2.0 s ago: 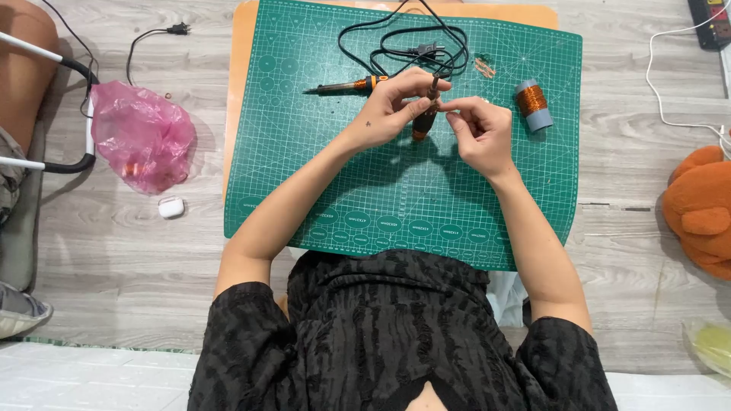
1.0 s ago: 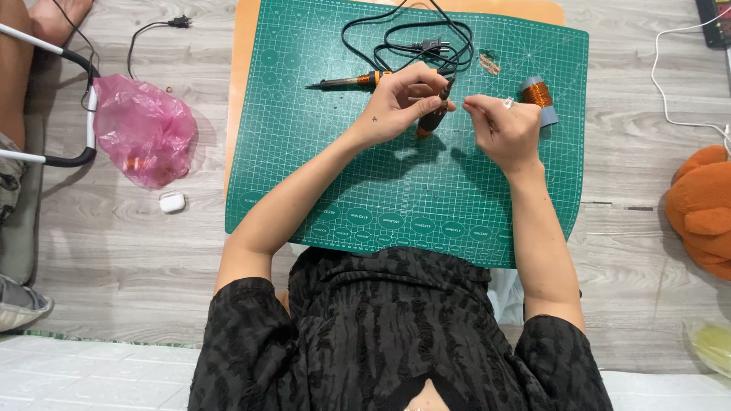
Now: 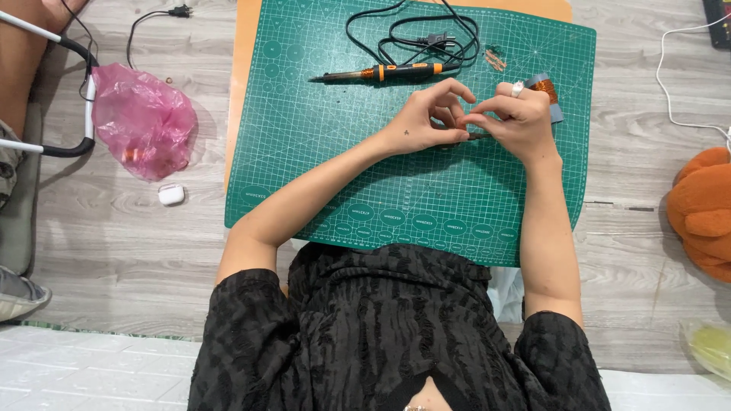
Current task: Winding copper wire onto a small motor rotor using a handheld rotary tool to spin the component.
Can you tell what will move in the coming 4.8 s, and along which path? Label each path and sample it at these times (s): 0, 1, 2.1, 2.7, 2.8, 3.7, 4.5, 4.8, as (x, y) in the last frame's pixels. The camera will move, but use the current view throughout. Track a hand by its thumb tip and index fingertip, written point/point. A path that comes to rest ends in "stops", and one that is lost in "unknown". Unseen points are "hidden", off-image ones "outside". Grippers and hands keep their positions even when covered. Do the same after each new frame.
dark handheld tool with small copper-wound rotor: (459, 138) (433, 100) (438, 106) (439, 127) (441, 130) (437, 134) stops
left hand: (466, 133)/(475, 98) (439, 113)/(440, 90) (437, 108)/(436, 95) (439, 133)/(446, 122) (446, 135)/(446, 127) (445, 139)/(443, 138) (448, 155)/(444, 138) (446, 150)/(442, 138)
right hand: (464, 110)/(476, 114) (465, 121)/(452, 109) (454, 113)/(449, 106) (458, 108)/(459, 102) (457, 108)/(460, 105) (457, 106)/(457, 108) (458, 110)/(457, 114) (458, 108)/(457, 114)

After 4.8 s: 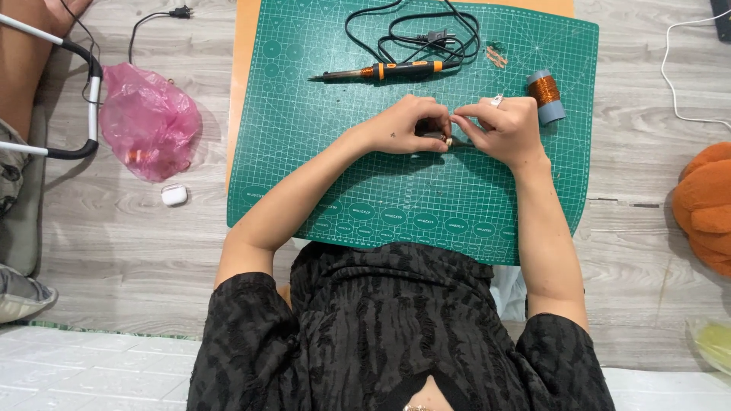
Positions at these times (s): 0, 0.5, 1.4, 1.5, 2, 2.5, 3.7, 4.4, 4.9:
dark handheld tool with small copper-wound rotor: (440, 139) (437, 134) (426, 91) (427, 91) (431, 97) (435, 102) (436, 108) (427, 91) (430, 96)
left hand: (446, 150)/(442, 139) (444, 148)/(445, 133) (434, 89)/(435, 78) (432, 84)/(432, 81) (437, 85)/(434, 86) (440, 98)/(435, 97) (441, 115)/(444, 102) (438, 101)/(436, 87) (438, 111)/(440, 90)
right hand: (458, 108)/(457, 114) (459, 106)/(460, 113) (465, 109)/(457, 104) (462, 111)/(454, 107) (452, 108)/(452, 111) (443, 106)/(446, 99) (445, 101)/(448, 97) (455, 107)/(442, 100) (456, 106)/(446, 103)

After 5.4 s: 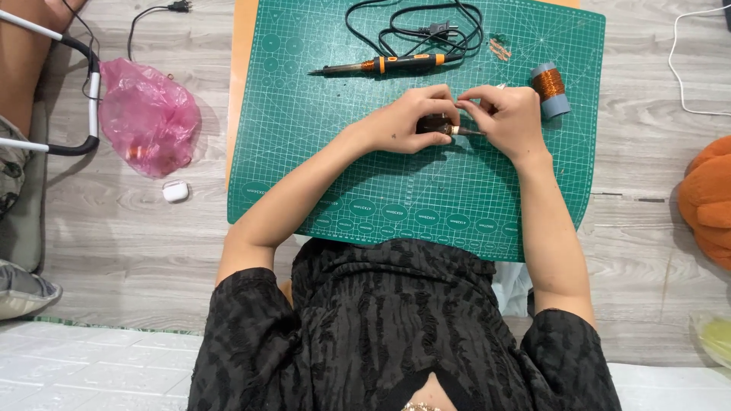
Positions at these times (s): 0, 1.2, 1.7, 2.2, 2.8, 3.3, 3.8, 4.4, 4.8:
dark handheld tool with small copper-wound rotor: (443, 127) (447, 122) (449, 115) (447, 123) (440, 103) (441, 91) (442, 108) (447, 131) (447, 122)
left hand: (449, 138)/(453, 127) (453, 127)/(461, 100) (454, 119)/(454, 108) (454, 142)/(452, 117) (454, 115)/(447, 104) (446, 93)/(445, 94) (448, 108)/(446, 107) (450, 137)/(458, 106) (451, 126)/(453, 119)

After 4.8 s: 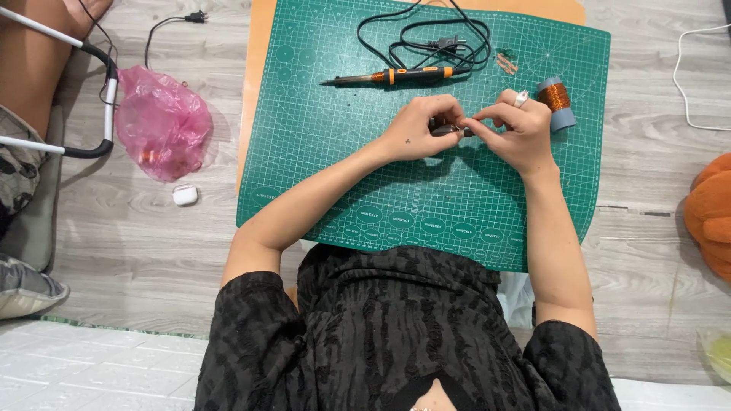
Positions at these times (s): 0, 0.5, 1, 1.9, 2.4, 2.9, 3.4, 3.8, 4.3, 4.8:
dark handheld tool with small copper-wound rotor: (452, 130) (451, 115) (448, 112) (448, 115) (453, 139) (454, 142) (450, 113) (443, 106) (449, 119) (455, 134)
left hand: (457, 135)/(459, 128) (456, 113)/(460, 110) (451, 106)/(453, 103) (451, 113)/(448, 111) (458, 137)/(464, 116) (460, 141)/(461, 137) (455, 113)/(454, 108) (448, 95)/(446, 93) (456, 115)/(449, 107) (460, 131)/(452, 111)
right hand: (466, 113)/(476, 119) (465, 115)/(469, 119) (475, 112)/(464, 117) (478, 125)/(461, 116) (467, 123)/(472, 123) (472, 110)/(481, 117) (476, 120)/(477, 119) (477, 126)/(460, 114) (480, 121)/(469, 115) (474, 122)/(463, 96)

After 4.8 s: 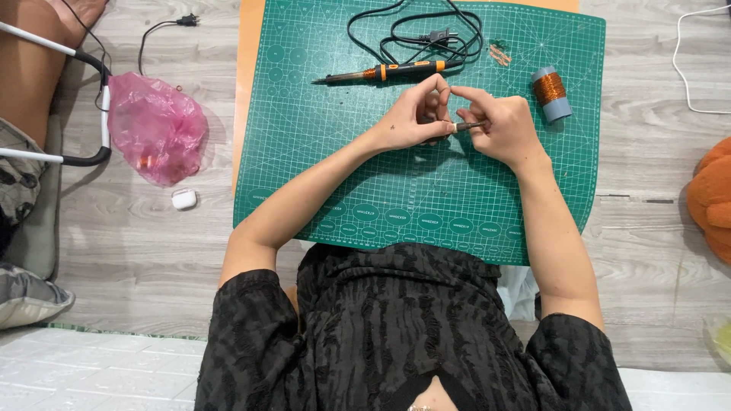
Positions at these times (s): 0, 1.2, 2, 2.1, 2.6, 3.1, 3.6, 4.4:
dark handheld tool with small copper-wound rotor: (448, 130) (452, 127) (440, 107) (441, 108) (440, 110) (440, 110) (441, 110) (450, 136)
left hand: (453, 127)/(443, 107) (459, 125)/(454, 122) (445, 96)/(447, 96) (446, 99)/(446, 99) (442, 100)/(446, 101) (445, 97)/(451, 104) (445, 101)/(449, 109) (451, 134)/(456, 129)
right hand: (468, 117)/(455, 91) (472, 102)/(476, 103) (469, 113)/(456, 105) (468, 112)/(457, 107) (464, 113)/(457, 110) (465, 112)/(458, 110) (466, 109)/(464, 106) (454, 115)/(475, 113)

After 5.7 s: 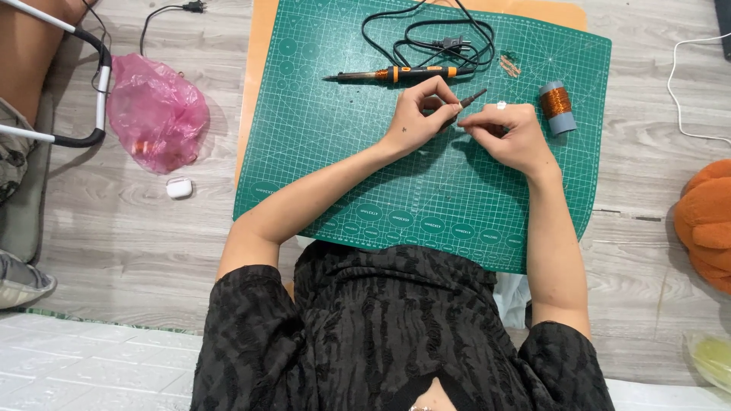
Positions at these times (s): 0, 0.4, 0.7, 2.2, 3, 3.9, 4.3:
dark handheld tool with small copper-wound rotor: (453, 111) (457, 126) (456, 136) (452, 138) (447, 105) (455, 139) (452, 126)
left hand: (453, 105)/(457, 105) (458, 120)/(462, 120) (456, 132)/(462, 130) (456, 134)/(462, 132) (449, 102)/(451, 97) (457, 139)/(461, 137) (457, 133)/(458, 124)
right hand: (469, 127)/(464, 129) (479, 125)/(469, 124) (472, 125)/(463, 119) (468, 121)/(491, 125) (477, 127)/(458, 122) (473, 117)/(483, 112) (473, 124)/(483, 123)

